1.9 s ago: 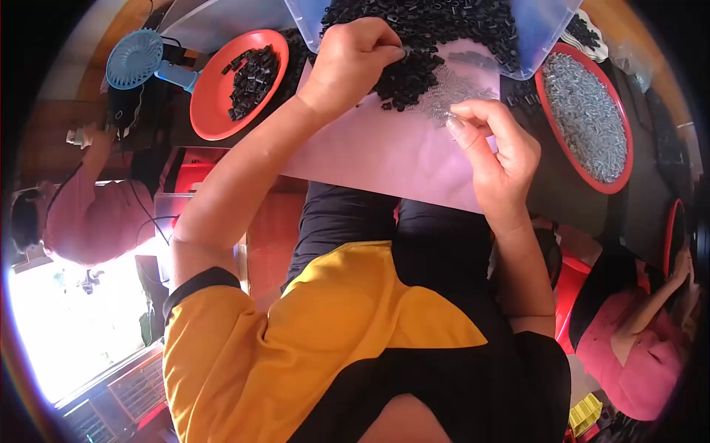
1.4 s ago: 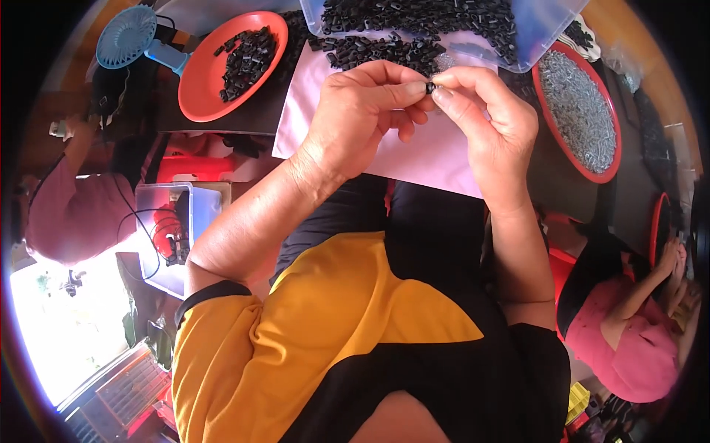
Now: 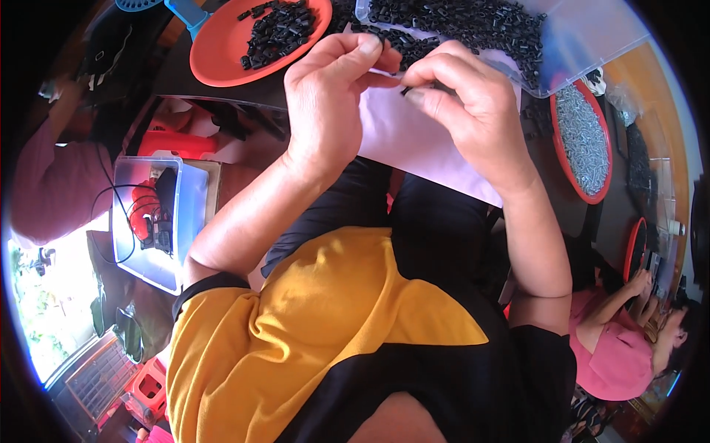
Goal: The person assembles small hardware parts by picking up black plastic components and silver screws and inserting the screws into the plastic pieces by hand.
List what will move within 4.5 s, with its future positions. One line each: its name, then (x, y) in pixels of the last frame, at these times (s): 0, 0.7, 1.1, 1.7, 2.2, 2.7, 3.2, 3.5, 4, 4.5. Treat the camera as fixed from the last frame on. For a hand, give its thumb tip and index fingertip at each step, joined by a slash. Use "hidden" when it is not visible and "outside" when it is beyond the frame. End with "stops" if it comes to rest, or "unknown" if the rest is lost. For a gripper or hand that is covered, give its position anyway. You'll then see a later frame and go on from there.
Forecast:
small black plastic housing: (380, 40) (429, 68) (442, 95) (447, 100) hidden hidden hidden hidden hidden hidden
small black plastic insert: (406, 91) (434, 92) (448, 94) (451, 99) hidden hidden hidden hidden hidden hidden
left hand: (372, 39)/(387, 49) (423, 70)/(430, 72) (433, 98)/(438, 95) (439, 104)/(440, 103) (439, 109)/(438, 109) (419, 105)/(428, 104) (333, 51)/(340, 55) (345, 38)/(344, 26) (471, 133)/(480, 127) (468, 139)/(478, 131)
right hand: (419, 95)/(415, 85) (443, 103)/(443, 93) (455, 94)/(445, 82) (470, 98)/(453, 87) (465, 102)/(436, 91) (420, 119)/(426, 102) (433, 102)/(438, 80) (528, 121)/(538, 116) (520, 134)/(528, 129) (515, 134)/(523, 128)

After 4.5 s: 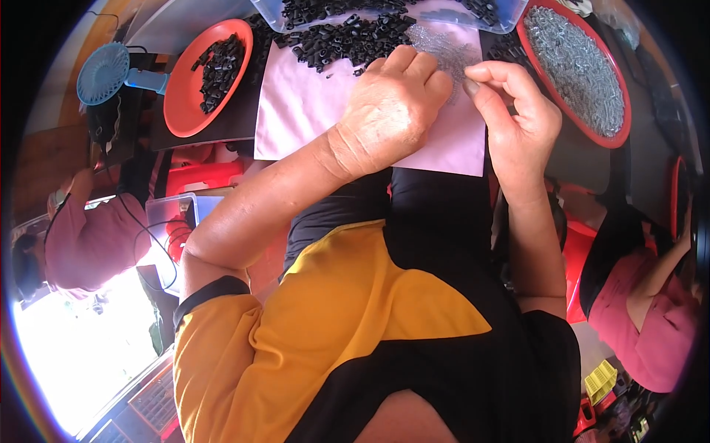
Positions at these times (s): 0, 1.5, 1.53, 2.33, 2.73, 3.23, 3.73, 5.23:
small silver screw: hidden hidden hidden (419, 47) (389, 70) (390, 66) (426, 67) (399, 130)
small black plastic housing: hidden hidden hidden hidden (377, 58) (378, 128) hidden (391, 131)
left hand: (427, 105)/(432, 93) (417, 64)/(423, 74) (413, 61)/(420, 72) (371, 15)/(375, 26) (366, 40)/(377, 46) (328, 35)/(363, 41) (370, 148)/(372, 126) (367, 121)/(390, 126)
right hand: (474, 82)/(476, 72) (432, 72)/(428, 57) (429, 71)/(425, 56) (425, 55)/(422, 43) (398, 68)/(398, 61) (398, 69)/(403, 61) (431, 72)/(434, 60) (412, 130)/(407, 117)

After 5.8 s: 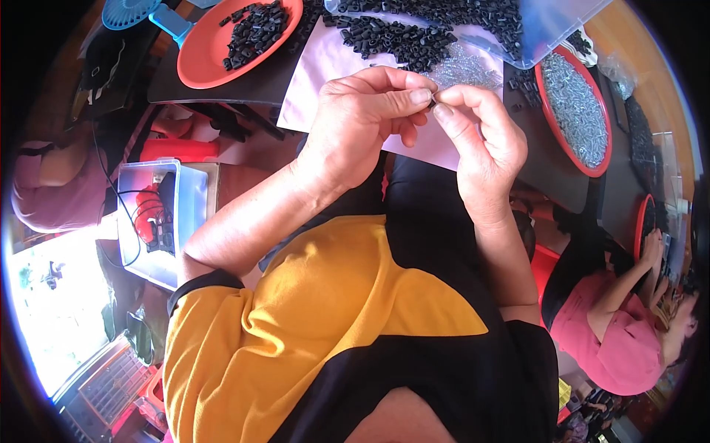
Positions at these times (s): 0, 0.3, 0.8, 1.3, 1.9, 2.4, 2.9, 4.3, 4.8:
small black plastic housing: (432, 101) (421, 92) (426, 100) (415, 107) (394, 90) (377, 33) (415, 49) (426, 84) (430, 88)
small black plastic insert: hidden hidden hidden hidden (402, 69) (394, 73) hidden (432, 82) hidden
left hand: (418, 87)/(427, 86) (419, 101)/(425, 86) (421, 107)/(424, 58) (407, 102)/(410, 77) (382, 88)/(389, 95) (367, 34)/(379, 38) (401, 49)/(412, 49) (422, 86)/(422, 89) (424, 92)/(424, 93)
right hand: (441, 107)/(447, 99) (434, 103)/(436, 93) (434, 86)/(431, 86) (421, 113)/(414, 97) (425, 75)/(416, 67) (403, 79)/(407, 73) (434, 79)/(433, 72) (448, 79)/(433, 68) (437, 88)/(429, 81)

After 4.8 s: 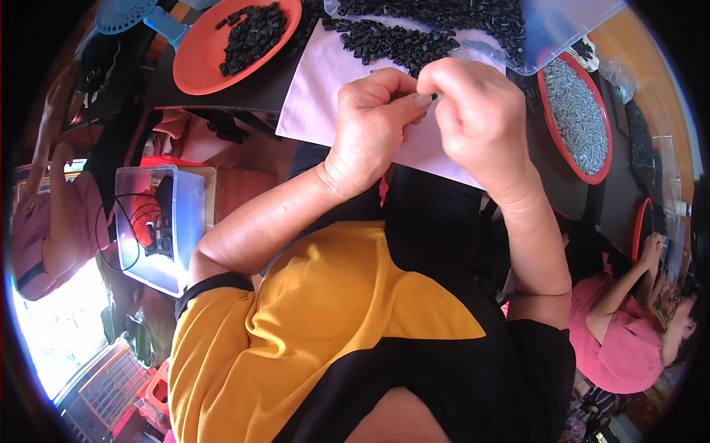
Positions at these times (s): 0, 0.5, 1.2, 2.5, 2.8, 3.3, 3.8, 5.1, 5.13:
left hand: (427, 100)/(426, 101) (398, 95)/(407, 89) (397, 88)/(405, 90) (391, 110)/(407, 103) (367, 99)/(390, 93) (304, 34)/(309, 18) (449, 109)/(450, 103) (374, 66)/(378, 51) (375, 65)/(379, 51)
right hand: (441, 96)/(433, 90) (391, 106)/(397, 88) (408, 102)/(405, 88) (386, 121)/(392, 103) (366, 119)/(379, 102) (494, 113)/(496, 112) (498, 121)/(505, 112) (447, 110)/(454, 101) (447, 110)/(454, 100)

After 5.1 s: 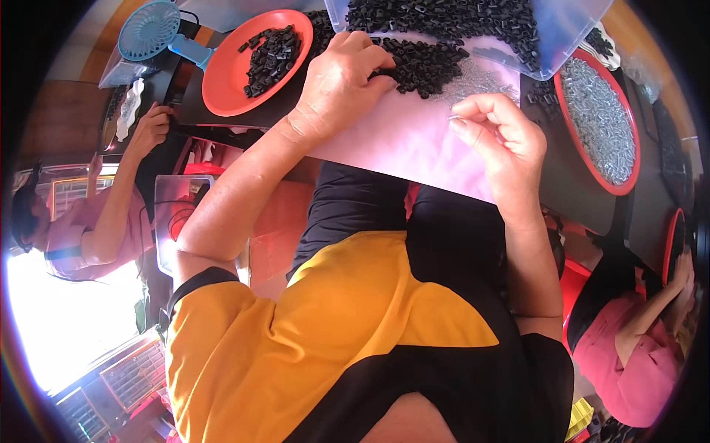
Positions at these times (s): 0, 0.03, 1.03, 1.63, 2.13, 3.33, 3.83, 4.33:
small silver screw: (454, 117) (454, 118) (436, 85) hidden hidden hidden hidden hidden
small black plastic housing: hidden hidden hidden (429, 82) (425, 111) hidden hidden hidden
left hand: (386, 83)/(388, 68) (387, 81)/(389, 67) (407, 82)/(406, 71) (422, 84)/(422, 80) (414, 109)/(422, 115) (370, 63)/(377, 67) (396, 61)/(402, 65) (387, 73)/(397, 80)
right hand: (455, 123)/(462, 114) (455, 123)/(461, 113) (440, 90)/(439, 83) (439, 76)/(436, 72) (429, 121)/(427, 103) (412, 96)/(409, 90) (400, 133)/(391, 123) (396, 148)/(384, 146)

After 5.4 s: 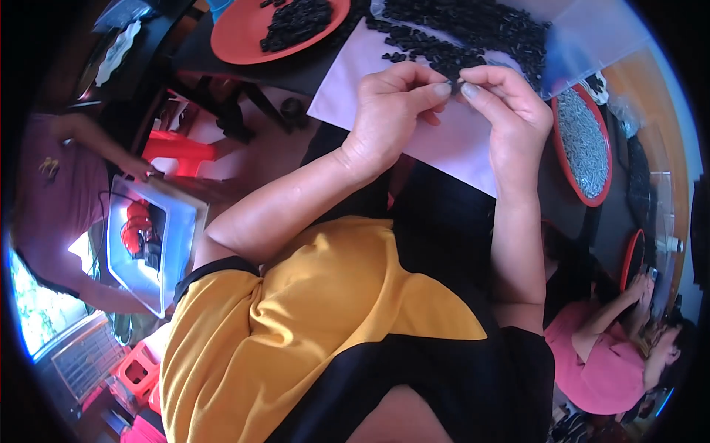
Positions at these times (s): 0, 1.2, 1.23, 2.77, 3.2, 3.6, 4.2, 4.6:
small black plastic housing: (454, 86) (461, 108) (460, 108) hidden hidden hidden hidden hidden
left hand: (443, 88)/(445, 88) (449, 113)/(446, 109) (448, 113)/(445, 109) (432, 92)/(442, 92) (332, 24)/(340, 25) (354, 51)/(357, 42) (404, 59)/(406, 35) (463, 123)/(478, 113)
right hand: (470, 90)/(467, 74) (477, 102)/(459, 94) (476, 101)/(456, 95) (441, 92)/(432, 78) (481, 95)/(481, 71) (495, 109)/(498, 102) (508, 122)/(513, 117) (521, 133)/(527, 128)

